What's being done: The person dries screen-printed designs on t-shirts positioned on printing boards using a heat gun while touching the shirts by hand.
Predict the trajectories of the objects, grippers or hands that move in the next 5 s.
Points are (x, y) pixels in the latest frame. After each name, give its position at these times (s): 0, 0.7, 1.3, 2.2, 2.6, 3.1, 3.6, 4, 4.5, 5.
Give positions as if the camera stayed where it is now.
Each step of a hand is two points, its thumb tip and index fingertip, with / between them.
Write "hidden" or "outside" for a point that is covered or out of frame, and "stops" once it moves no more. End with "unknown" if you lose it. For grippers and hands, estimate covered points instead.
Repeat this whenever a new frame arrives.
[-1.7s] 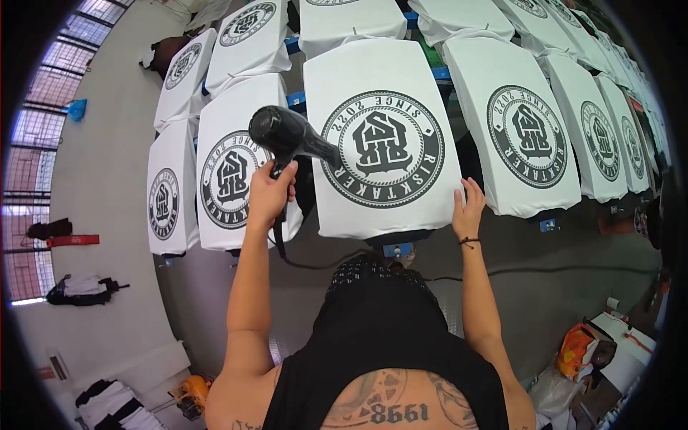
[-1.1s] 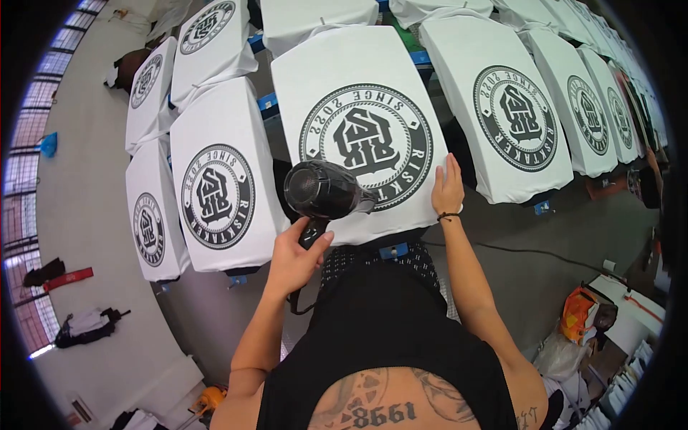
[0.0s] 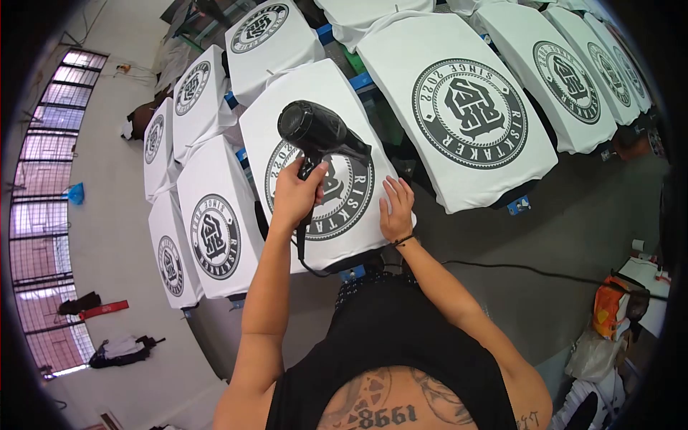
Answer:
black corded hair dryer: (315, 131) (307, 194) (314, 141) (305, 150) (290, 157) (296, 153) (298, 147) (306, 155) (298, 164) (294, 205)
left hand: (326, 164)/(320, 168) (317, 227)/(312, 227) (324, 171)/(319, 177) (319, 184)/(316, 190) (309, 189)/(307, 193) (315, 188)/(314, 191) (317, 178)/(315, 184) (323, 189)/(321, 189) (316, 201)/(310, 196) (309, 242)/(301, 232)
right hand: (382, 199)/(384, 182) (481, 189)/(463, 195) (477, 224)/(476, 249) (469, 213)/(448, 209) (392, 413)/(319, 382) outside outside/(224, 427) (436, 241)/(431, 244) (427, 219)/(424, 216) (438, 209)/(434, 205)

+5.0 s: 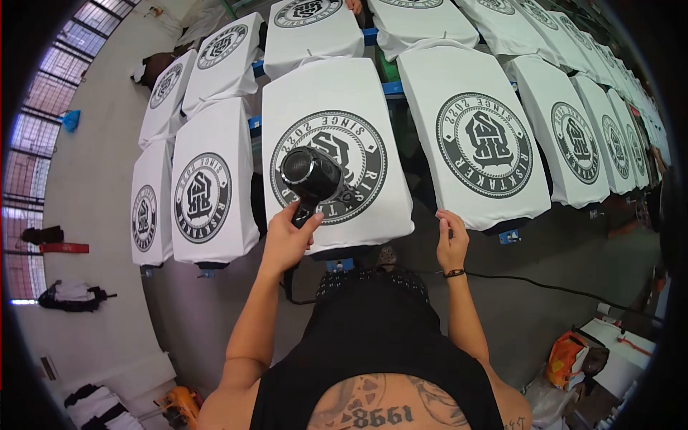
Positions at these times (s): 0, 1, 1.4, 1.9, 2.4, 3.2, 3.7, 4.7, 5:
black corded hair dryer: (313, 176) (231, 187) (219, 159) (221, 197) (277, 204) (345, 110) (336, 142) (228, 142) (243, 117)
left hand: (321, 215)/(310, 206) (245, 212)/(245, 217) (228, 185)/(230, 188) (230, 223)/(233, 224) (285, 237)/(284, 232) (354, 143)/(345, 145) (339, 180)/(328, 173) (238, 164)/(239, 170) (252, 139)/(251, 144)
right hand: (443, 219)/(439, 215) (403, 213)/(402, 202) (384, 212)/(384, 202) (385, 201)/(385, 193) (398, 203)/(397, 194) (426, 205)/(425, 196) (403, 187)/(403, 173) (368, 184)/(373, 161) (368, 183)/(373, 161)

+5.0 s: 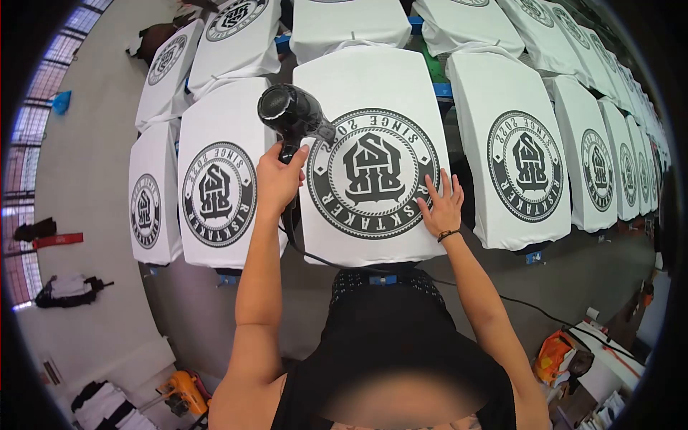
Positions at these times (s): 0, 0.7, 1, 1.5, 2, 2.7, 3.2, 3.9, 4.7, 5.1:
black corded hair dryer: (292, 116) (377, 89) (402, 97) (307, 96) (260, 140) (399, 78) (438, 140) (382, 128) (313, 147) (366, 107)
left hand: (306, 147)/(300, 150) (380, 124)/(371, 129) (403, 133)/(392, 134) (316, 124)/(308, 134) (274, 168)/(270, 178) (395, 110)/(384, 116) (429, 180)/(416, 174) (385, 174)/(361, 158) (325, 186)/(314, 179) (371, 144)/(362, 144)
right hand: (420, 199)/(428, 176) (441, 415)/(444, 402) (519, 406)/(517, 395) (480, 413)/(493, 400) (384, 411)/(377, 412) (472, 252)/(476, 248) (463, 224)/(466, 219) (422, 201)/(431, 177) (416, 199)/(429, 174) (416, 198)/(430, 173)

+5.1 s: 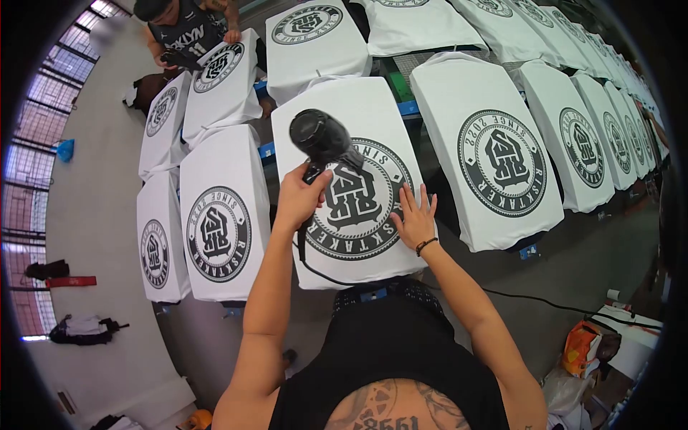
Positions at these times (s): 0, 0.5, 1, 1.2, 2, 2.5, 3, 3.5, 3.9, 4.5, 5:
black corded hair dryer: (321, 140) (282, 125) (257, 218) (269, 234) (399, 179) (315, 117) (253, 237) (375, 254) (486, 184) (494, 137) (500, 148)
left hand: (329, 172)/(325, 173) (296, 151)/(291, 157) (273, 243)/(272, 250) (289, 262)/(287, 267) (415, 215)/(402, 215) (332, 141)/(328, 154) (279, 252)/(281, 262) (399, 276)/(396, 286) (497, 216)/(485, 222) (504, 168)/(493, 175) (514, 179)/(504, 186)

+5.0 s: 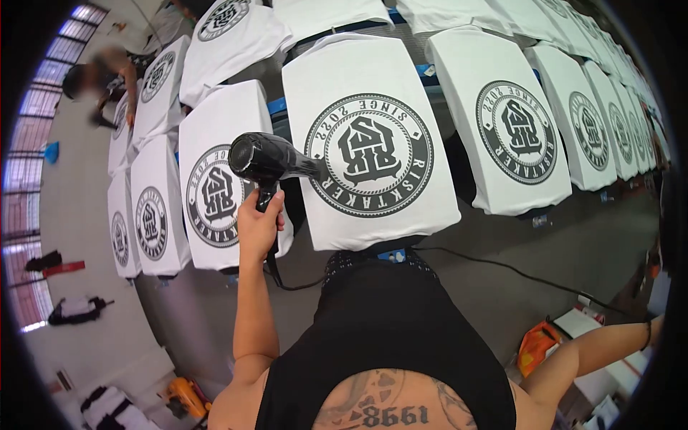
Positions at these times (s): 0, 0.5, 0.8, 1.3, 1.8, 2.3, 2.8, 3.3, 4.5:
black corded hair dryer: (267, 160) (295, 194) (327, 206) (379, 186) (411, 130) (431, 100) (422, 132) (366, 197) (306, 79)
left hand: (282, 191)/(279, 198) (318, 224)/(314, 230) (352, 239)/(343, 239) (400, 222)/(380, 212) (426, 169)/(409, 164) (442, 136)/(425, 138) (434, 174)/(414, 169) (387, 233)/(369, 223) (321, 106)/(313, 117)

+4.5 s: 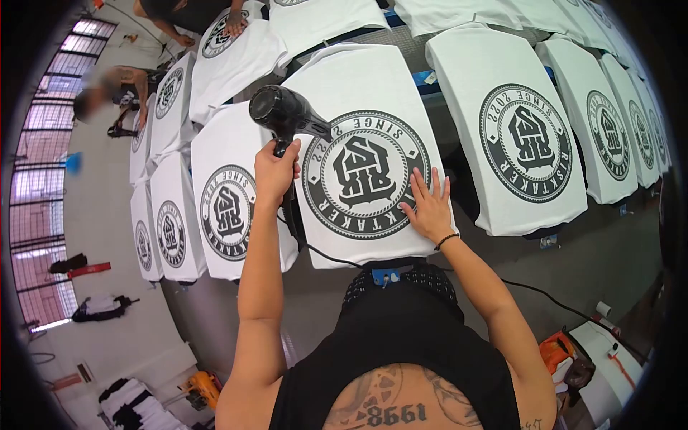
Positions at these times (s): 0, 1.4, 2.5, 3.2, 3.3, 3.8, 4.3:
black corded hair dryer: (283, 115) (407, 171) (250, 196) (296, 99) (313, 91) (378, 101) (397, 159)
left hand: (299, 141)/(295, 152) (411, 217)/(394, 203) (270, 219)/(270, 227) (310, 124)/(307, 134) (325, 118)/(320, 127) (383, 141)/(372, 146) (404, 206)/(390, 197)

